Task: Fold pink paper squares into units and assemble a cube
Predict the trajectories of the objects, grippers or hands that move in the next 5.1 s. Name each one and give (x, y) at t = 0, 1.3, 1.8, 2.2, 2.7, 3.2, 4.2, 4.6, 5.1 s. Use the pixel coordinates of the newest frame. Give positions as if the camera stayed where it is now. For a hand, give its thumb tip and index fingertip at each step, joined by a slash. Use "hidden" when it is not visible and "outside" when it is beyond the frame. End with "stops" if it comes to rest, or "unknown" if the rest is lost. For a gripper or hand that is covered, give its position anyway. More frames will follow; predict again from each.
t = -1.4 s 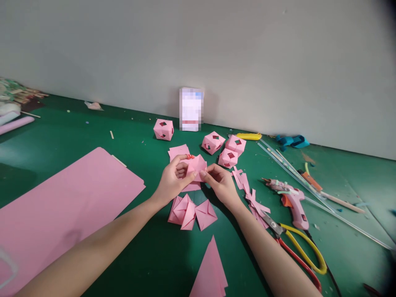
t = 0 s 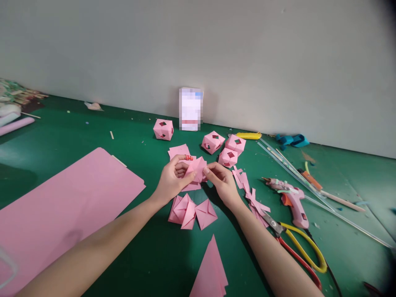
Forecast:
left hand: (197, 175)/(191, 161) (195, 170)/(186, 157) (194, 169)/(185, 155) (194, 168)/(184, 155) (194, 168)/(184, 155) (195, 168)/(185, 154) (193, 168)/(185, 154) (193, 167)/(184, 154) (196, 172)/(190, 157)
right hand: (204, 168)/(205, 174) (198, 172)/(201, 182) (197, 175)/(201, 181) (200, 174)/(201, 181) (199, 178)/(201, 182) (197, 177)/(199, 184) (201, 170)/(200, 171) (207, 166)/(203, 168) (198, 173)/(200, 171)

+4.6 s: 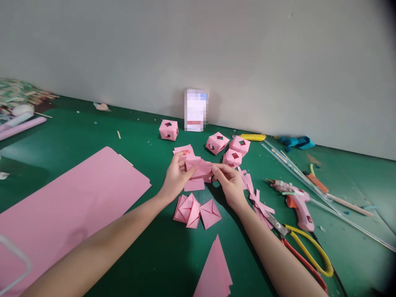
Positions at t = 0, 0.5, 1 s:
left hand: (198, 168)/(189, 154) (200, 172)/(195, 157) (203, 172)/(198, 158)
right hand: (212, 167)/(208, 168) (203, 173)/(204, 172) (203, 173)/(208, 176)

